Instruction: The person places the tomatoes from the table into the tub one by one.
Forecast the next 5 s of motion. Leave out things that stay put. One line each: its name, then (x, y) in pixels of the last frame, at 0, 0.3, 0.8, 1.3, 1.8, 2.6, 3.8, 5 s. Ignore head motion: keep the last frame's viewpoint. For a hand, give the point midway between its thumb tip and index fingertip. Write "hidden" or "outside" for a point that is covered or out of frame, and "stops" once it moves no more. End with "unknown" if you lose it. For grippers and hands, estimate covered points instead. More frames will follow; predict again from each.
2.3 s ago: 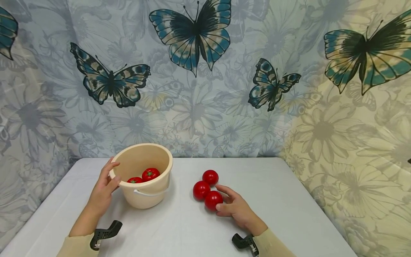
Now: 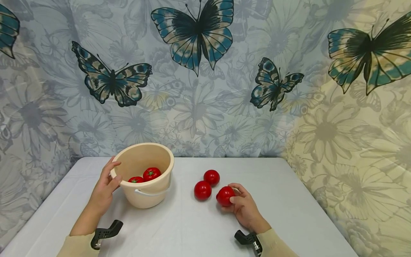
red tomato: (225, 196) (227, 195) (229, 194) (230, 194) (236, 187) (197, 143) (150, 144) (156, 176)
right hand: (234, 192) (237, 191) (239, 190) (240, 189) (246, 182) (204, 138) (152, 138) (167, 135)

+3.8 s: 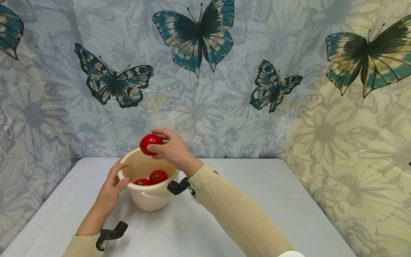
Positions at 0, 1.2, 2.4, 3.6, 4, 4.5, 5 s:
red tomato: (151, 145) (158, 176) stops
right hand: (154, 139) (168, 136) (241, 170) (219, 191) (214, 194) (205, 192) (198, 190)

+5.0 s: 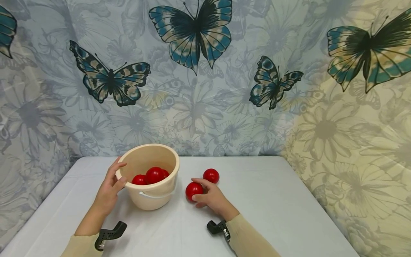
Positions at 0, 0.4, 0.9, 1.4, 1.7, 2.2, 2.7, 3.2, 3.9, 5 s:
red tomato: (195, 191) (195, 192) (198, 193) (204, 190) (214, 179) (195, 150) (162, 147) (148, 153) (143, 178) (143, 178)
right hand: (197, 189) (196, 190) (200, 190) (207, 185) (216, 175) (195, 146) (159, 143) (145, 151) (146, 152) (200, 170)

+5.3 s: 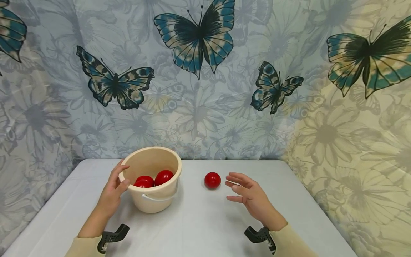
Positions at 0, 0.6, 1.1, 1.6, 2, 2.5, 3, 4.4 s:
red tomato: (213, 181) (213, 181) (213, 181) (213, 181) (213, 181) (211, 176) (212, 178) (230, 150)
right hand: (236, 181) (259, 192) (254, 190) (245, 182) (232, 179) (221, 176) (215, 177) (238, 145)

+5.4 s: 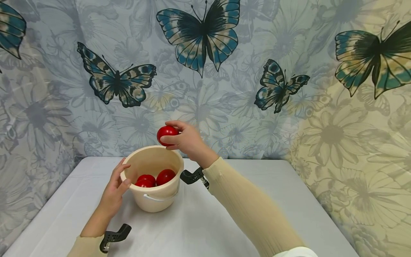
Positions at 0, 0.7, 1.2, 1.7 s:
red tomato: (168, 136) (152, 169) stops
right hand: (168, 131) (169, 135) (177, 136) (186, 141)

